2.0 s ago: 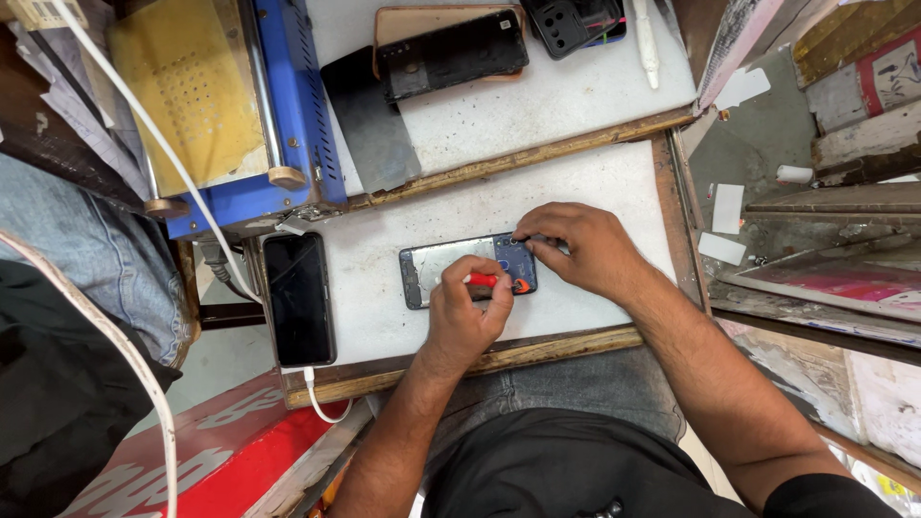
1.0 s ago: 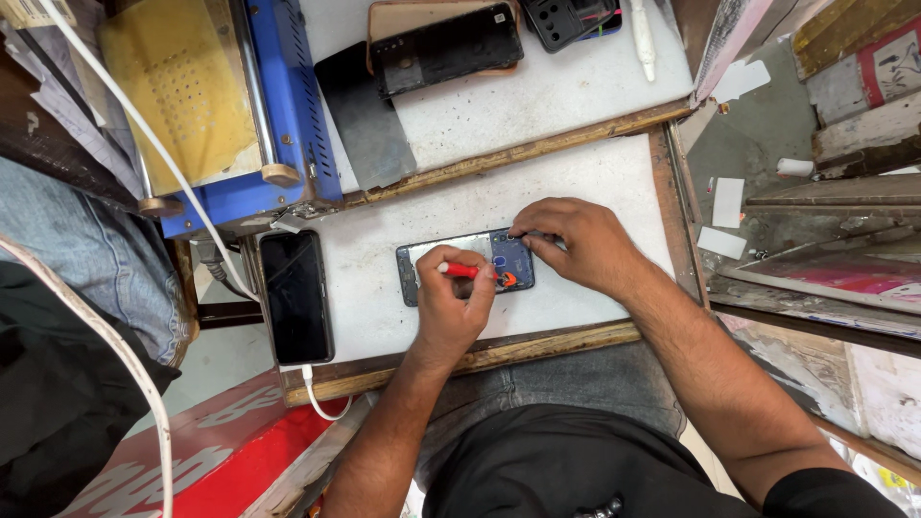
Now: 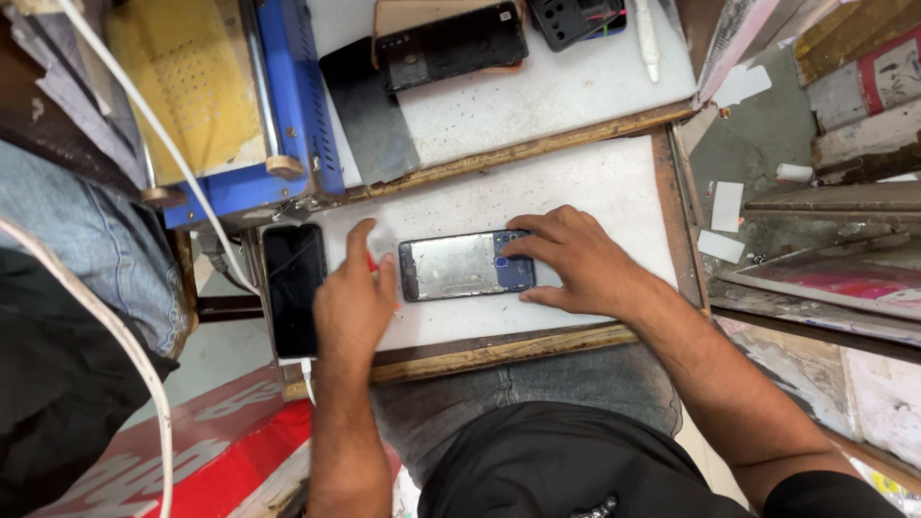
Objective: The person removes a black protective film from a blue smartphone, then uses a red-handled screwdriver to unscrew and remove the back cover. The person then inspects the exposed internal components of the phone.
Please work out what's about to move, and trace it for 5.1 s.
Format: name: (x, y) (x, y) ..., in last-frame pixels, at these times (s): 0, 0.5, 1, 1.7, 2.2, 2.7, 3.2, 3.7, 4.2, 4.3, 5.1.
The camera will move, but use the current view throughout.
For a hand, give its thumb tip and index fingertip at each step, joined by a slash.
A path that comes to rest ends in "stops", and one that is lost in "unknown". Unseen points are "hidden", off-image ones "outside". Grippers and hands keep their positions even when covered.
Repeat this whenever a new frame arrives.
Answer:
blue smartphone with exposed back: (466, 265) (468, 263) (511, 268) (517, 277) (514, 275) (517, 274) (514, 272) stops
left hand: (390, 260)/(365, 224) (473, 276)/(459, 237) (501, 270)/(501, 246) (508, 281)/(508, 260) (508, 283)/(506, 261) (511, 282)/(510, 262) (506, 273)/(508, 251) (504, 271)/(505, 245) (509, 273)/(508, 245) (509, 271)/(507, 245) (506, 264)/(505, 237)
right hand: (526, 305)/(507, 256) (525, 281)/(503, 239) (556, 246)/(537, 196) (560, 245)/(543, 204) (547, 224)/(531, 210) (550, 223)/(532, 214) (548, 233)/(526, 192) (536, 209)/(521, 197) (541, 203)/(530, 204) (538, 201)/(526, 201) (544, 216)/(527, 198)

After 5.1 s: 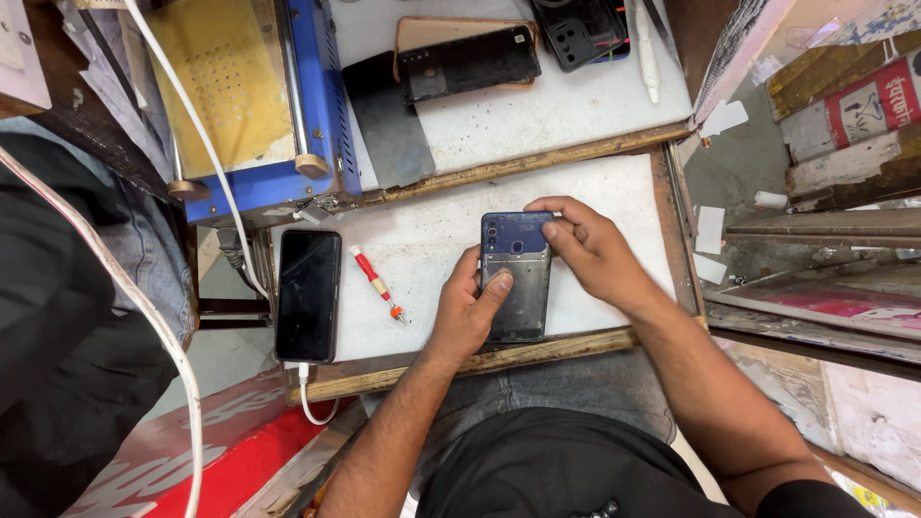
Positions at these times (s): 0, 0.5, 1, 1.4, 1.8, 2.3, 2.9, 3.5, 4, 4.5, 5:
left hand: (509, 275)/(507, 249) (513, 281)/(509, 252) (512, 278)/(510, 251) (509, 275)/(507, 246) (515, 282)/(510, 248) (514, 283)/(511, 250) (508, 281)/(508, 251) (518, 303)/(506, 272) (522, 301)/(511, 270) (511, 294)/(500, 266) (509, 292)/(492, 260)
right hand: (546, 230)/(531, 212) (544, 209)/(529, 218) (545, 221)/(531, 213) (550, 238)/(534, 208) (550, 211)/(533, 215) (554, 223)/(538, 218) (555, 244)/(542, 207) (559, 243)/(552, 223) (564, 240)/(562, 231) (568, 261)/(568, 265) (549, 251)/(550, 230)

